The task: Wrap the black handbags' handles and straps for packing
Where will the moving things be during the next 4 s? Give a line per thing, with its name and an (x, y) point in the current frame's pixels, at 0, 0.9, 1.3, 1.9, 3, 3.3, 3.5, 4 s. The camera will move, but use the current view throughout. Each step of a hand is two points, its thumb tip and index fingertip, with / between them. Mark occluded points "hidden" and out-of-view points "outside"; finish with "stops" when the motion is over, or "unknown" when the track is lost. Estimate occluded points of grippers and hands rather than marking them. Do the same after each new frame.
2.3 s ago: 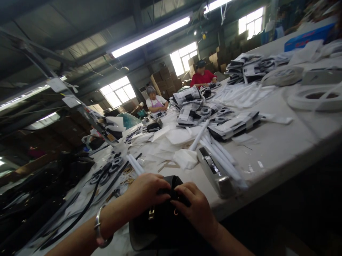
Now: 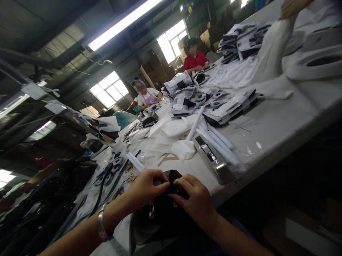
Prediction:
black handbag: (162, 210) (164, 212) (163, 212) (160, 214) (165, 223) (168, 220) (170, 218) (165, 228)
black strap with white protective sleeve: (171, 186) (171, 189) (171, 190) (175, 195) (178, 205) (181, 203) (182, 202) (169, 206)
left hand: (169, 184)/(168, 185) (174, 188)/(174, 188) (168, 190)/(169, 189) (174, 205)/(175, 193) (172, 212)/(173, 201) (172, 212)/(173, 201) (172, 212)/(173, 202) (172, 212)/(169, 200)
right hand: (172, 193)/(175, 186) (171, 194)/(174, 186) (172, 196)/(174, 188) (179, 201)/(177, 195) (204, 207)/(206, 210) (214, 205)/(216, 208) (217, 205)/(217, 207) (183, 211)/(181, 204)

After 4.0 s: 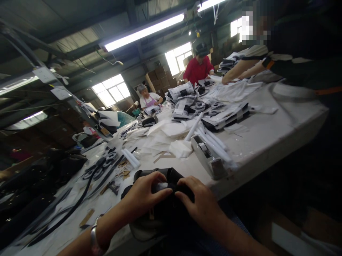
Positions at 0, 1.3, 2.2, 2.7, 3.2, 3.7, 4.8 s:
black strap with white protective sleeve: (167, 186) (170, 190) (170, 194) (169, 195) (172, 199) (171, 194) (170, 193)
left hand: (171, 190)/(167, 182) (177, 194)/(171, 189) (172, 197)/(170, 191) (173, 199)/(172, 191) (177, 203)/(177, 195) (175, 198)/(174, 189) (175, 197)/(174, 189)
right hand: (180, 192)/(178, 186) (182, 196)/(181, 191) (179, 198)/(179, 195) (178, 197)/(180, 197) (187, 189)/(187, 192) (182, 197)/(181, 196) (180, 196)/(182, 194)

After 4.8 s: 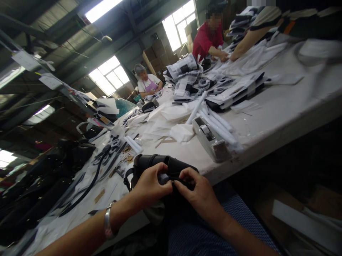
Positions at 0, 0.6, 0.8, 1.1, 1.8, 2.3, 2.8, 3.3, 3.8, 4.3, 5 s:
black handbag: (165, 188) (162, 182) (155, 178) (144, 182) (148, 182) (148, 182) (148, 182) (148, 182) (148, 182) (148, 182) (146, 184)
black strap with white protective sleeve: (168, 178) (150, 175) (149, 158) (134, 143) (72, 163) (96, 148) (15, 147) (15, 143) (75, 156) outside (118, 150)
left hand: (172, 182)/(172, 175) (145, 184)/(150, 172) (140, 168)/(144, 156) (135, 147)/(144, 140) (58, 182)/(78, 169) (51, 193)/(73, 186) outside outside outside unknown
right hand: (177, 181)/(180, 179) (176, 178)/(170, 155) (173, 163)/(164, 145) (151, 151)/(140, 134) (85, 168)/(80, 150) (137, 126)/(114, 100) (45, 149)/(40, 132) (57, 147)/(85, 145) (140, 140)/(158, 142) unknown

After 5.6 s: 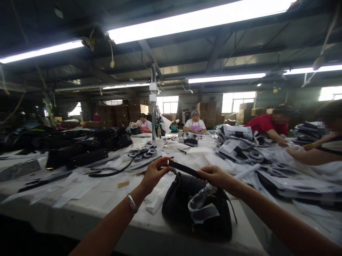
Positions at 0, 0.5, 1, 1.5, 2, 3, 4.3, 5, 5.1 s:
black handbag: (197, 208) (197, 208) (196, 207) (194, 210) stops
black strap with white protective sleeve: (200, 178) (197, 179) (187, 171) (196, 164) (201, 162) (195, 165) (181, 162) (186, 167) (185, 168)
left hand: (173, 168)/(170, 159) (185, 170)/(184, 161) (194, 167)/(193, 161) (196, 171)/(196, 166) (195, 173)/(194, 166) (190, 167)/(189, 164) (181, 168)/(180, 160) (181, 168)/(182, 161) (183, 171)/(183, 162)
right hand: (197, 171)/(202, 181) (184, 160)/(183, 159) (196, 127)/(187, 133) (204, 149)/(201, 151) (211, 149)/(209, 153) (194, 157)/(193, 158) (196, 120)/(192, 117) (193, 159)/(201, 165) (191, 160)/(197, 164)

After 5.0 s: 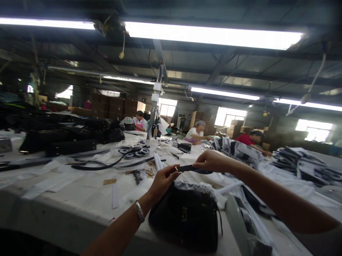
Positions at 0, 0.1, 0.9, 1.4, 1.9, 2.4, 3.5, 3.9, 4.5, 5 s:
black handbag: (184, 217) (184, 217) (185, 217) (186, 216) (189, 207) (183, 201) (191, 214) (191, 213) (190, 215) (189, 216)
black strap with white protective sleeve: (184, 172) (184, 173) (184, 179) (180, 173) (187, 168) (167, 172) (189, 181) (185, 185) (180, 187) (178, 188)
left hand: (180, 173)/(181, 166) (182, 176)/(182, 166) (180, 173)/(183, 167) (139, 179)/(142, 176) (139, 189)/(144, 187) (162, 174)/(165, 168) (182, 190)/(181, 185) (181, 192)/(179, 180) (180, 193)/(179, 183) (179, 194)/(178, 182)
right hand: (193, 165)/(200, 172) (191, 166)/(196, 171) (184, 181)/(179, 168) (182, 173)/(184, 171) (191, 168)/(187, 163) (165, 174)/(158, 168) (198, 181)/(194, 183) (191, 182)/(195, 191) (186, 184)/(184, 183) (181, 184)/(184, 188)

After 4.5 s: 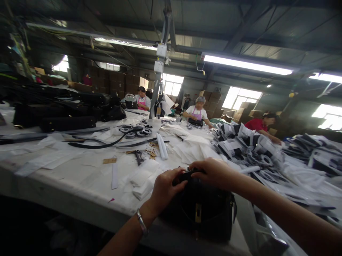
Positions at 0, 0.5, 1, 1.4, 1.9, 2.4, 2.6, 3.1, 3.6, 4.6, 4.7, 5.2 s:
black handbag: (198, 209) (197, 211) (197, 211) (196, 211) (196, 207) (195, 208) (196, 210) (194, 207) (193, 204) stops
black strap with white protective sleeve: (187, 176) (184, 177) (185, 177) (186, 178) (189, 178) (185, 176) (187, 172) (202, 176) (202, 169) (203, 178) (202, 177) (200, 175)
left hand: (185, 182)/(186, 171) (185, 184)/(185, 170) (189, 184)/(187, 171) (183, 184)/(184, 173) (159, 180)/(159, 175) (143, 184)/(145, 184) (167, 185)/(170, 178) (172, 178)/(174, 177) (174, 173)/(173, 176) (174, 183)/(175, 183) (173, 184)/(175, 182) (174, 185)/(172, 184)
right hand: (195, 174)/(191, 172) (188, 173)/(191, 177) (184, 176)/(182, 170) (187, 186)/(185, 175) (192, 183)/(192, 180) (189, 177)/(187, 173) (185, 172)/(185, 172) (177, 180)/(180, 187) (174, 180)/(173, 179) (175, 186)/(175, 190) (174, 187)/(173, 188) (176, 186)/(174, 187)

